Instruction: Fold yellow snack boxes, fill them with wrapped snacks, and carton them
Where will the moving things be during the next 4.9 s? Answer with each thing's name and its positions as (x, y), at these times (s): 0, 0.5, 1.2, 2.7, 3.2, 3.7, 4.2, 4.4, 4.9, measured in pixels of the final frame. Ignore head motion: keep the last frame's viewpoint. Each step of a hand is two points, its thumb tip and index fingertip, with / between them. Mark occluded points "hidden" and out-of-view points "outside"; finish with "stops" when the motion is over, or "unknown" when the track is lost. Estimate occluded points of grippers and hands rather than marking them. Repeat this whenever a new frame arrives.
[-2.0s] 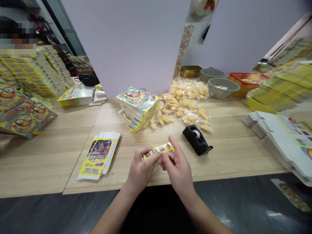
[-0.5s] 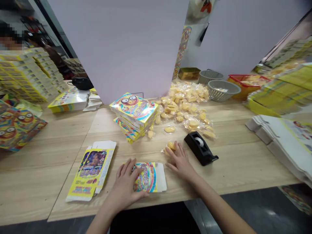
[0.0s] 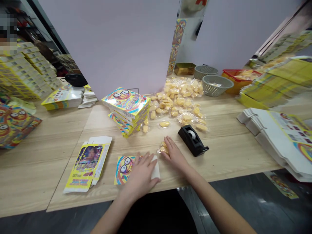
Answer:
yellow cartoon snack box: (135, 170) (135, 169) (136, 169) (132, 168) (132, 169) (134, 167) (134, 168) (132, 167) (151, 159)
wrapped yellow snacks: (164, 149) (154, 163) (153, 168) hidden hidden hidden hidden hidden hidden
wrapped yellow snack: (164, 124) (164, 124) (164, 124) (171, 151) (167, 157) hidden hidden hidden hidden
wrapped yellow snack: hidden hidden hidden (181, 136) (170, 146) hidden hidden hidden hidden
left hand: (158, 179)/(158, 160) (140, 184)/(141, 156) (140, 183)/(140, 157) (168, 155)/(165, 145) (165, 169)/(162, 151) (147, 184)/(146, 155) (147, 185)/(145, 154) (148, 181)/(143, 152) (141, 159)/(145, 153)
right hand: (163, 152)/(164, 139) (153, 172)/(150, 161) (160, 167)/(158, 159) (182, 134)/(176, 135) (169, 153)/(170, 140) (154, 175)/(149, 165) (153, 167)/(149, 165) (143, 168)/(142, 166) (177, 149)/(173, 140)

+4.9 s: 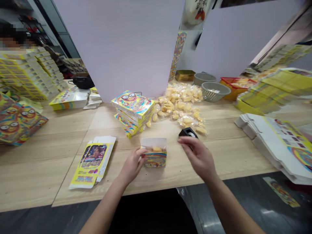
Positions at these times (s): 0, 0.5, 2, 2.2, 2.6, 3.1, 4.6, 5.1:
yellow cartoon snack box: (154, 156) (157, 159) (156, 160) (157, 161) (158, 162) (157, 160) (159, 159) (162, 159)
left hand: (145, 156)/(148, 151) (146, 160)/(142, 149) (146, 155)/(149, 156) (147, 153)/(147, 156) (147, 169)/(152, 164) (147, 167)/(145, 165) (155, 163)/(160, 160) (152, 168)/(158, 162)
right hand: (178, 145)/(175, 137) (165, 150)/(156, 147) (167, 154)/(161, 152) (166, 154)/(161, 154) (172, 166)/(164, 159) (172, 162)/(163, 157) (208, 148)/(206, 152) (169, 163)/(172, 147)

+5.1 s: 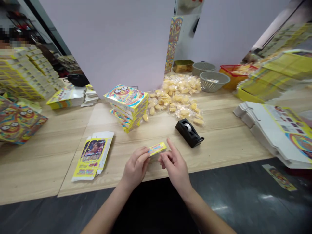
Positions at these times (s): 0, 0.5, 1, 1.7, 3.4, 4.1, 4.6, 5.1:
yellow cartoon snack box: (156, 151) (154, 151) (147, 152) (124, 92) stops
flat yellow box blank: (92, 157) (92, 157) (92, 157) (109, 158) (93, 160) stops
white display carton with colorful print: (280, 133) (280, 133) (280, 133) (280, 133) hidden (168, 149) (154, 174) (176, 174)
left hand: (147, 160)/(152, 154) (148, 159)/(154, 151) (123, 152)/(117, 144) (111, 165)/(117, 152) (138, 165)/(139, 159) (180, 153)/(169, 142) (159, 160)/(162, 160) (140, 148)/(142, 152)
right hand: (163, 154)/(167, 139) (158, 153)/(165, 140) (158, 148)/(149, 136) (151, 108)/(155, 100) unknown

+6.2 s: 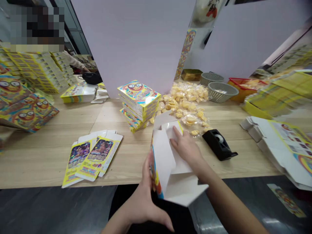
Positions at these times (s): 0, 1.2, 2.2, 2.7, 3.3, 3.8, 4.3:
white display carton with colorful print: (173, 159) (164, 162) (169, 159) (169, 157) (165, 158) (166, 158) (184, 151)
right hand: (174, 137)/(176, 128) (175, 140)/(167, 135) (188, 150)/(191, 138) (182, 155)/(184, 142) (174, 157)/(178, 141) (174, 156)/(178, 141) (194, 167)/(196, 151)

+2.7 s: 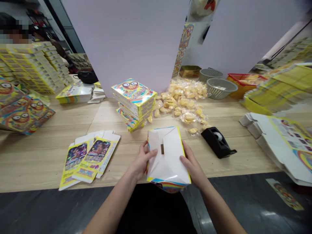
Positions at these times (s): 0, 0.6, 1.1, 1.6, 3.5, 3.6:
white display carton with colorful print: (167, 158) (162, 159) (164, 159) (181, 152) (158, 141) (158, 141)
left hand: (155, 147)/(148, 141) (155, 149)/(143, 136) (161, 150)/(150, 138) (173, 164)/(167, 133) (116, 135)/(120, 131) (108, 127)/(115, 126)
right hand: (180, 155)/(182, 141) (172, 158)/(176, 141) (172, 156)/(176, 140) (192, 167)/(195, 151) (190, 116)/(191, 111) (185, 102)/(183, 100)

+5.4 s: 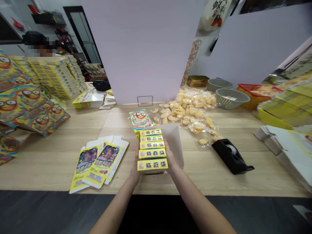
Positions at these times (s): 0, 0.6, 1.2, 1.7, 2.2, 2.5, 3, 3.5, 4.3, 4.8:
stack of yellow snack boxes: (141, 122) (136, 121) (141, 98) (193, 132) (190, 132) (188, 133) (182, 139) (178, 140) (174, 139) (170, 137)
left hand: (137, 151)/(144, 146) (130, 116)/(135, 122) (144, 105)/(127, 95) (201, 148)/(174, 114) (180, 140)/(169, 114) (171, 126)/(166, 108) (159, 131)/(163, 122) (176, 149)/(173, 129) (145, 162)/(147, 145) (140, 154)/(134, 136)
right hand: (161, 139)/(152, 143) (146, 110)/(145, 113) (150, 100)/(149, 91) (196, 136)/(185, 131) (191, 134)/(184, 127) (193, 137)/(186, 131) (180, 145)/(177, 136) (175, 151)/(174, 139) (180, 146)/(180, 133) (180, 148)/(178, 135)

